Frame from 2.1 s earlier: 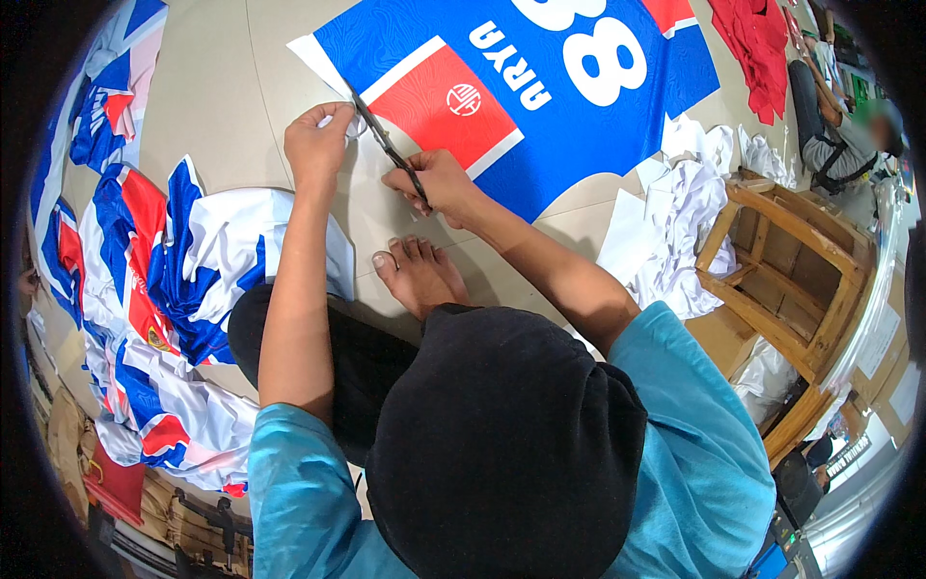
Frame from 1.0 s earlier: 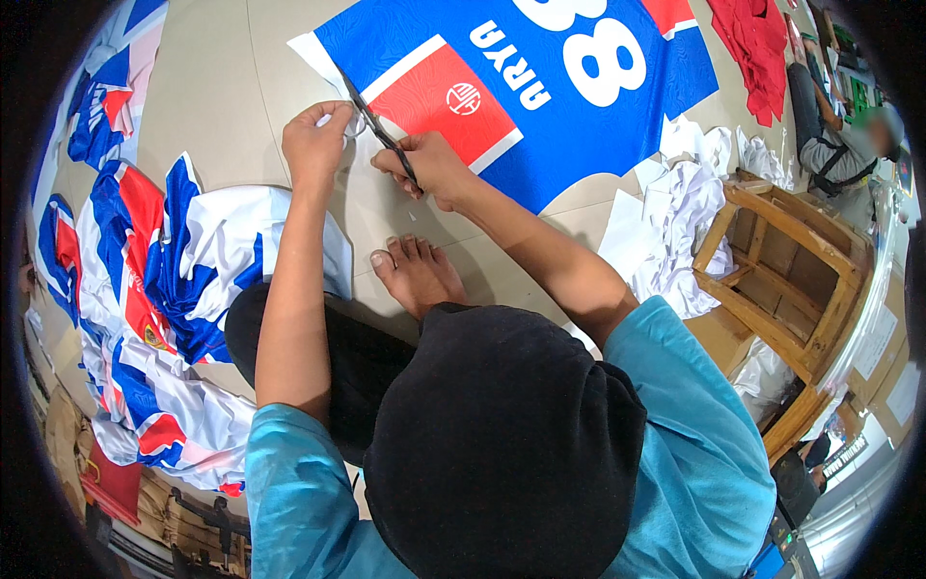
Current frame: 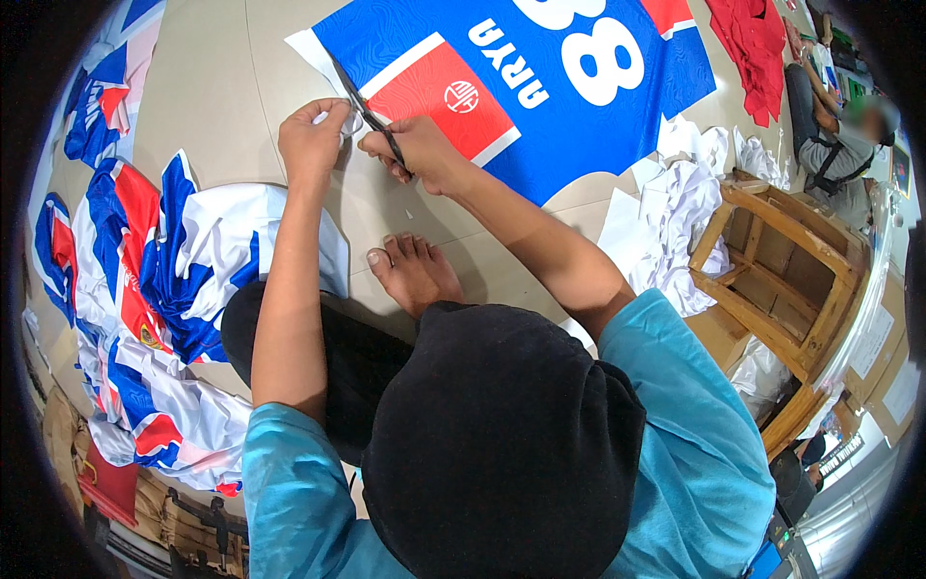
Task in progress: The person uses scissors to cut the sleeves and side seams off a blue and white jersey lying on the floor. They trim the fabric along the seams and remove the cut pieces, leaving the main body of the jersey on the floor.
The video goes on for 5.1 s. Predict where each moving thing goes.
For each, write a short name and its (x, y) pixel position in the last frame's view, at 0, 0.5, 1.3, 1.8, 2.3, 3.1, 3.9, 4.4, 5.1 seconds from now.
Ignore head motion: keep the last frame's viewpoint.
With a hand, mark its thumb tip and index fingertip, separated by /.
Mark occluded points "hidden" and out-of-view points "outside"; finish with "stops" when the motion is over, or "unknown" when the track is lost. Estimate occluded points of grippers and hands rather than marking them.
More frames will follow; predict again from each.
black scissors: (366, 114) (363, 110) (356, 97) (355, 93) (354, 92) (355, 92) (352, 87) (351, 84) (424, 186)
white fabric strip: (333, 81) (332, 80) (333, 83) (332, 83) (333, 82) (332, 82) (331, 83) (332, 81) (295, 87)
left hand: (344, 104)/(342, 109) (344, 104)/(342, 109) (342, 104)/(342, 108) (339, 104)/(340, 106) (340, 106)/(341, 107) (341, 104)/(343, 106) (339, 105)/(342, 105) (338, 106)/(341, 105) (243, 101)/(258, 105)
right hand: (366, 146)/(379, 157) (365, 147)/(381, 156) (354, 132)/(369, 139) (347, 120)/(364, 129) (347, 119)/(363, 127) (345, 118)/(362, 125) (344, 113)/(367, 118) (342, 111)/(366, 118) (429, 225)/(459, 219)

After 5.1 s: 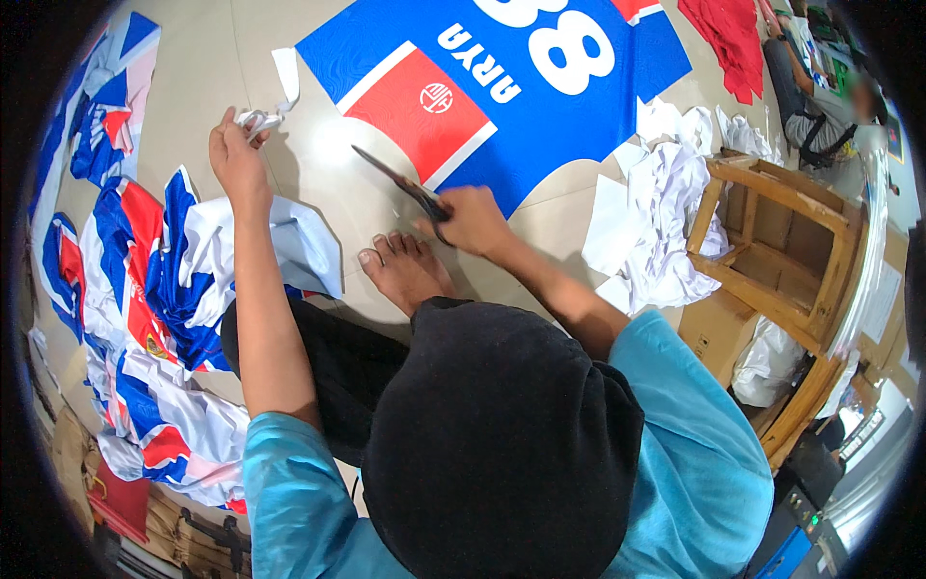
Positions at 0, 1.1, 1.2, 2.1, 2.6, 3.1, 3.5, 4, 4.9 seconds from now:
blue ARYA 88 jersey panel: (514, 61) (514, 61) (514, 61) (489, 123) outside hidden hidden hidden hidden
white fabric strip: (282, 104) (511, 257) (509, 251) hidden hidden hidden hidden hidden hidden
blue, white and red RELIGI jersey sheet: (179, 277) (179, 277) (179, 277) (179, 277) (179, 277) (163, 289) (211, 245) (275, 146) (205, 439)
left hand: (235, 119)/(250, 122) (502, 255)/(515, 237) (504, 254)/(517, 232) (404, 144)/(411, 140) (269, 180)/(262, 162) (309, 191)/(284, 184) (413, 196)/(360, 128) (339, 162)/(302, 138) (403, 190)/(378, 135)
right hand: (417, 225)/(447, 219) (498, 259)/(506, 241) (503, 254)/(510, 236) (451, 158)/(475, 114) outside (430, 111)/(437, 81) (408, 128)/(404, 90) (614, 54)/(595, 16) (437, 209)/(399, 96)

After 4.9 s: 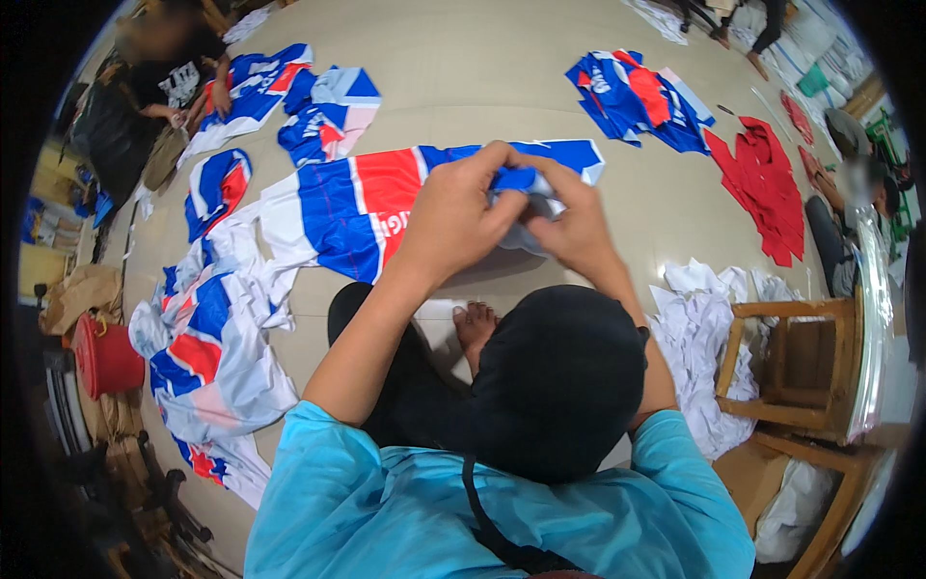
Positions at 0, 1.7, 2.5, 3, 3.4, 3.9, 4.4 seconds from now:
blue, white and red RELIGI jersey sheet: (412, 203) (425, 30) (474, 149) (477, 169) (481, 169) (482, 189) (489, 191)
right hand: (521, 224)/(520, 170) (820, 80)/(826, 75) (632, 217)/(630, 211) (636, 261)/(633, 255) (623, 247)/(629, 228) (630, 282)/(651, 272) (464, 333)/(470, 318)

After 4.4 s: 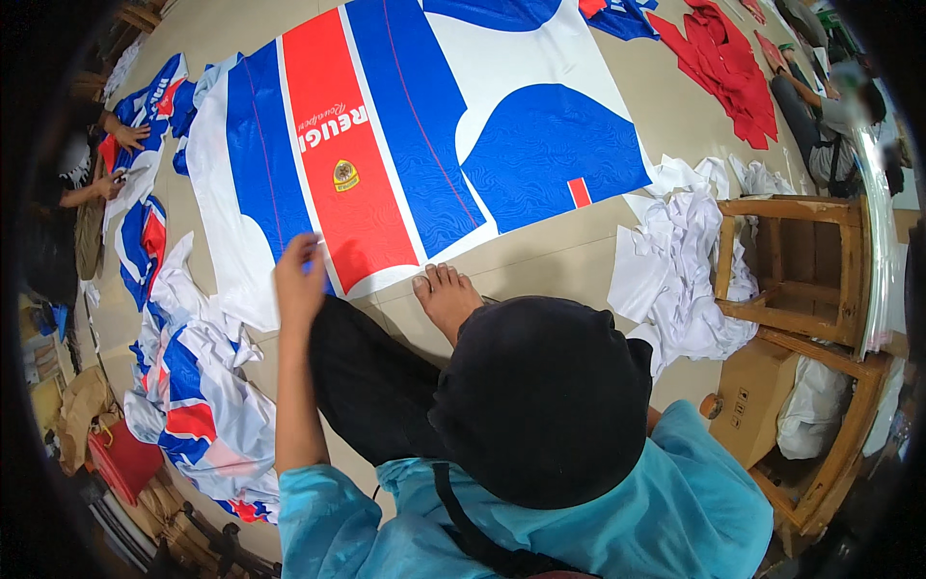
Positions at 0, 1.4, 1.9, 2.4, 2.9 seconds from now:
blue, white and red RELIGI jersey sheet: (405, 138) (412, 169) stops
left hand: (320, 251)/(318, 241) (458, 246)/(455, 242) stops
right hand: (428, 299)/(430, 280) (516, 319)/(527, 326) (511, 308)/(524, 318) (508, 301)/(521, 312) (510, 294)/(522, 304)

